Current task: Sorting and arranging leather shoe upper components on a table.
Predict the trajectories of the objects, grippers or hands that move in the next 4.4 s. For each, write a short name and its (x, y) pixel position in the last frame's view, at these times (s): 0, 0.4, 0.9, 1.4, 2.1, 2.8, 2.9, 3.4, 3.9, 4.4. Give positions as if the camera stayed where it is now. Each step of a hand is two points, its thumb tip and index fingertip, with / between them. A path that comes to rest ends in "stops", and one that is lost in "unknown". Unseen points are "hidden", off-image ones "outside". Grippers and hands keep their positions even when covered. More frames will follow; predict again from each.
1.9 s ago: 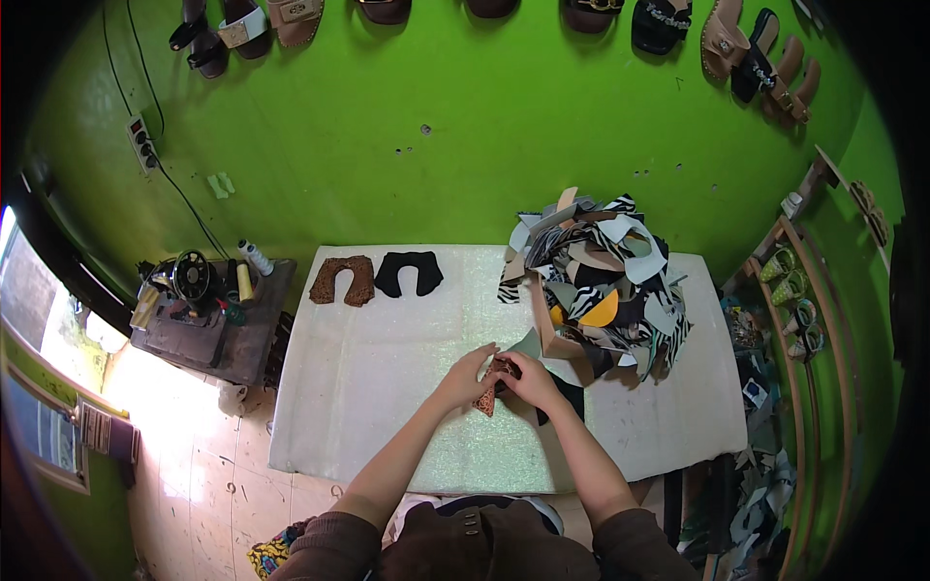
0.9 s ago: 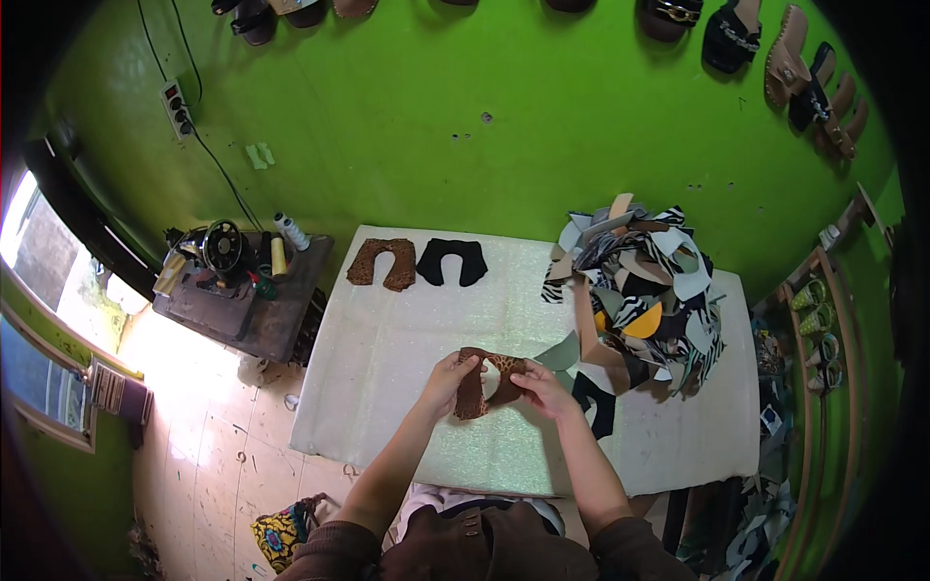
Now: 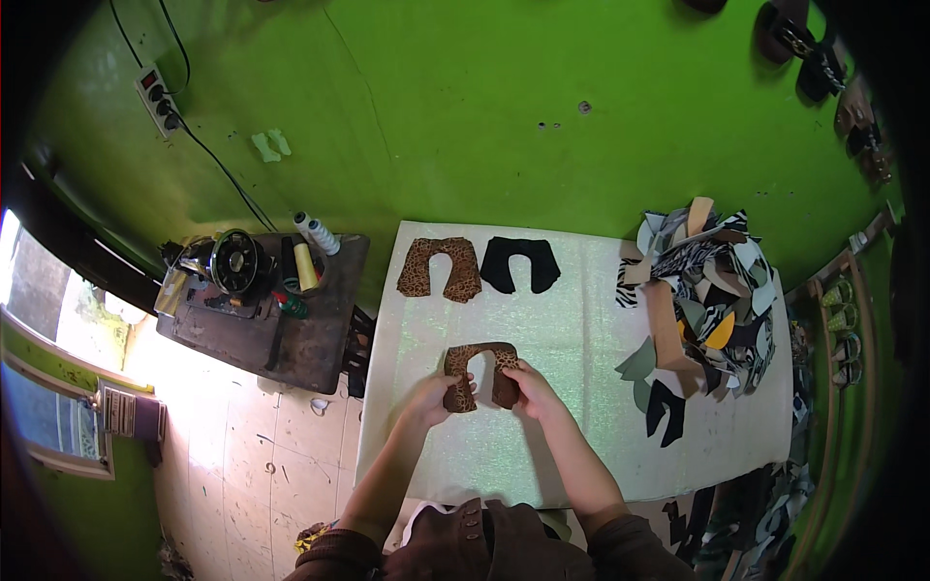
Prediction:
leopard-print U-shaped upper: (481, 367) (459, 309) (446, 272) (444, 266) (441, 249) (440, 259) stops
left hand: (459, 375)/(467, 369) (427, 319)/(431, 317) (422, 271)/(417, 271) (421, 267)/(413, 265) (427, 263)/(419, 243) (439, 280)/(433, 257) (438, 286)/(431, 264) (471, 325)/(462, 299) (597, 334)/(589, 305) (624, 369)/(624, 356)
right hand: (505, 367)/(499, 362) (486, 313)/(484, 308) (476, 278)/(479, 268) (474, 272)/(478, 261) (454, 272)/(458, 251) (445, 283)/(453, 261) (450, 290)/(455, 268) (517, 330)/(524, 314) (608, 339)/(617, 321) (647, 377)/(648, 379)

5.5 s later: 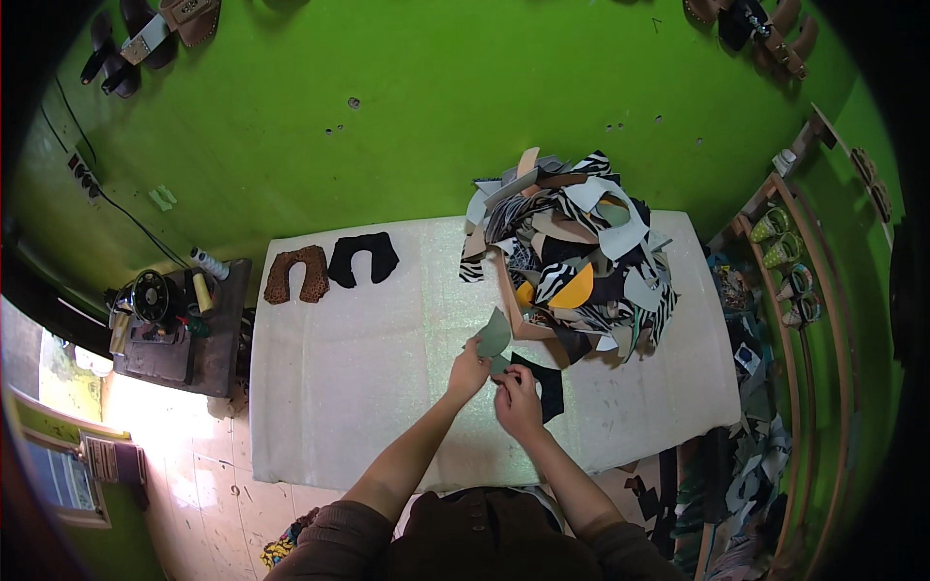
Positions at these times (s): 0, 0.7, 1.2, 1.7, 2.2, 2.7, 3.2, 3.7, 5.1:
green half-moon leather piece: (491, 343) (492, 358) (464, 385) (439, 385) (416, 345) (411, 302) (414, 297) (412, 285) (421, 249)
left hand: (491, 360)/(480, 342) (483, 373)/(483, 369) (453, 381)/(444, 368) (420, 389)/(418, 383) (397, 354)/(396, 350) (397, 312)/(390, 299) (401, 303)/(391, 293) (401, 299)/(396, 294) (418, 270)/(419, 256)
right hand: (504, 389)/(502, 378) (499, 365)/(496, 362) (478, 386)/(474, 375) (457, 382)/(457, 375) (444, 347)/(440, 340) (445, 308)/(442, 302) (434, 309)/(439, 293) (438, 285)/(436, 280) (435, 265)/(435, 253)

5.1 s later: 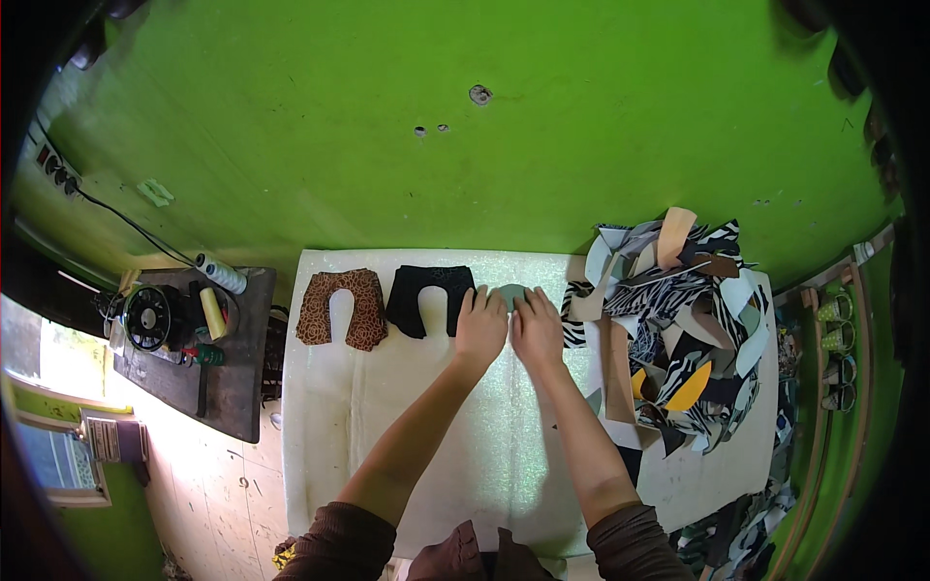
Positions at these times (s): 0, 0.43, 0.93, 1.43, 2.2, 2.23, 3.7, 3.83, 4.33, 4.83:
green half-moon leather piece: (586, 446) (586, 446) (581, 435) (561, 451) (529, 448) (528, 448) (518, 450) (518, 447) (500, 420) (518, 328)
green half-moon leather piece: (594, 401) (594, 401) (594, 401) (594, 401) (573, 406) (571, 410) (520, 449) (521, 446) (501, 420) (518, 327)
left hand: (500, 314)/(501, 297) (511, 396)/(513, 375) (550, 444)/(555, 423) (546, 441)/(544, 435) (514, 445)/(505, 431) (511, 446)/(502, 431) (498, 449)/(497, 433) (495, 446)/(497, 433) (477, 418)/(474, 411) (486, 330)/(481, 324)
right hand: (521, 312)/(523, 296) (520, 390)/(521, 371) (581, 439)/(585, 423) (577, 440)/(579, 435) (571, 412)/(572, 404) (571, 413)/(572, 406) (532, 440)/(529, 423) (534, 438)/(530, 418) (522, 417)/(519, 411) (540, 337)/(537, 329)

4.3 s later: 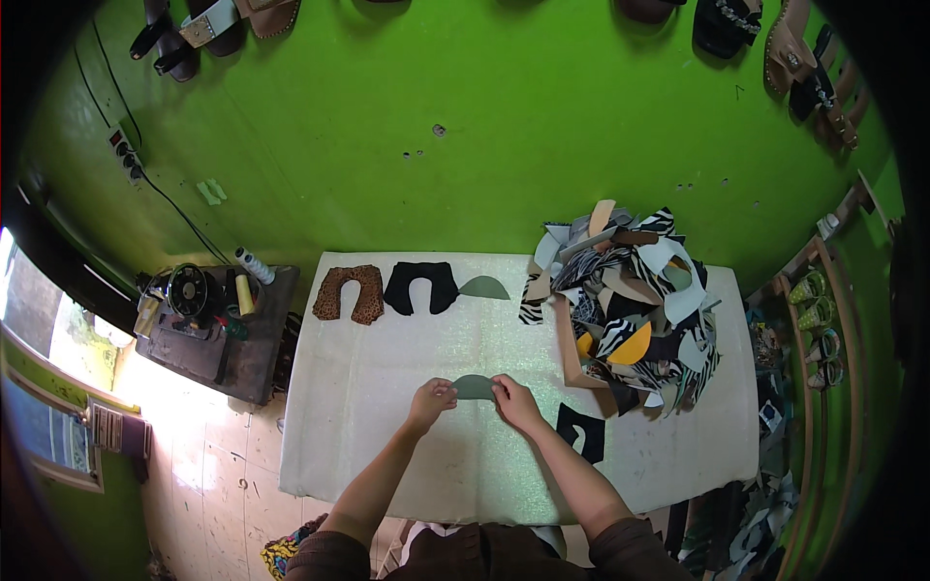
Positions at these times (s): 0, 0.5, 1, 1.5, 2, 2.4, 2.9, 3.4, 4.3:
green half-moon leather piece: (474, 388) (487, 308) (484, 289) (484, 293) (482, 288) hidden hidden hidden hidden
green half-moon leather piece: (474, 386) (486, 306) (484, 285) stops
left hand: (455, 390)/(455, 386) (464, 314)/(460, 310) (462, 290)/(461, 289) (462, 293)/(460, 294) (464, 292)/(463, 284) (483, 327)/(484, 309) (499, 381)/(500, 370) (528, 386)/(533, 365) (551, 353)/(555, 329)
right hand: (494, 389)/(493, 385) (507, 318)/(505, 312) (504, 300)/(501, 294) (501, 302)/(508, 297) (502, 296)/(503, 284) (493, 330)/(494, 309) (507, 378)/(509, 378) (534, 394)/(534, 383) (600, 332)/(595, 320)

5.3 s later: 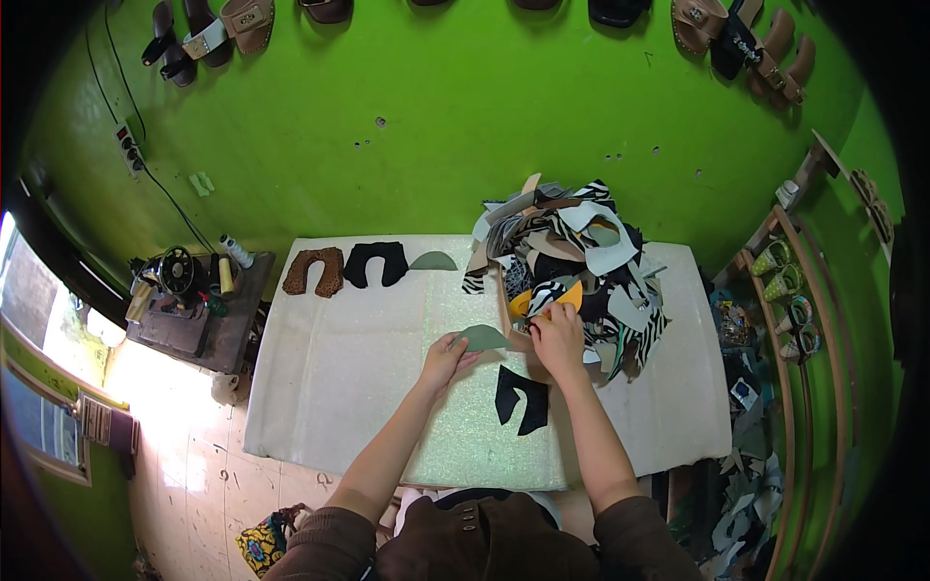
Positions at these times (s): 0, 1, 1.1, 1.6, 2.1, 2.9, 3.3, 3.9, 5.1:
green half-moon leather piece: (482, 338) (485, 327) (480, 325) (486, 326) (484, 326) (478, 333) (483, 350) (459, 334) (440, 267)
green half-moon leather piece: hidden (504, 314) (502, 305) (490, 323) (486, 323) (478, 330) (484, 349) (456, 330) (436, 259)
left hand: (468, 338)/(474, 336) (470, 333)/(481, 325) (467, 334)/(479, 325) (464, 332)/(479, 329) (461, 334)/(476, 334) (462, 338)/(473, 339) (460, 348)/(470, 353) (435, 340)/(441, 340) (421, 274)/(419, 272)
right hand: (534, 330)/(538, 323) (512, 328)/(509, 309) (497, 337)/(498, 311) (489, 360)/(482, 326) (487, 364)/(480, 326) (506, 349)/(514, 323) (488, 353)/(488, 342) (477, 339)/(474, 334) (459, 275)/(456, 270)

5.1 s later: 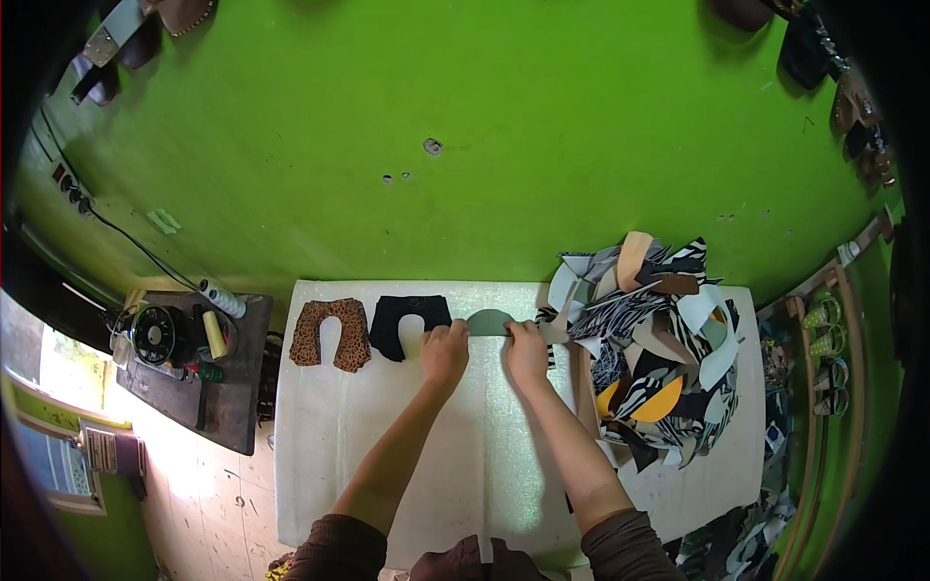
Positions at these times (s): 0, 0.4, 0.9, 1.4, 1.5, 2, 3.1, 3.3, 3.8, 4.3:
green half-moon leather piece: hidden hidden hidden hidden hidden hidden (665, 421) (649, 439) (594, 439) (590, 438)
left hand: (465, 334)/(462, 331) (463, 329)/(463, 330) (479, 355)/(479, 334) unknown
right hand: (513, 334)/(509, 327) (508, 336)/(507, 328) (501, 352)/(499, 335) (525, 416)/(523, 400) (531, 422)/(529, 406) (602, 434)/(599, 420) (681, 417)/(679, 409) (647, 456)/(646, 450) (655, 437)/(660, 425) (655, 432)/(648, 429)

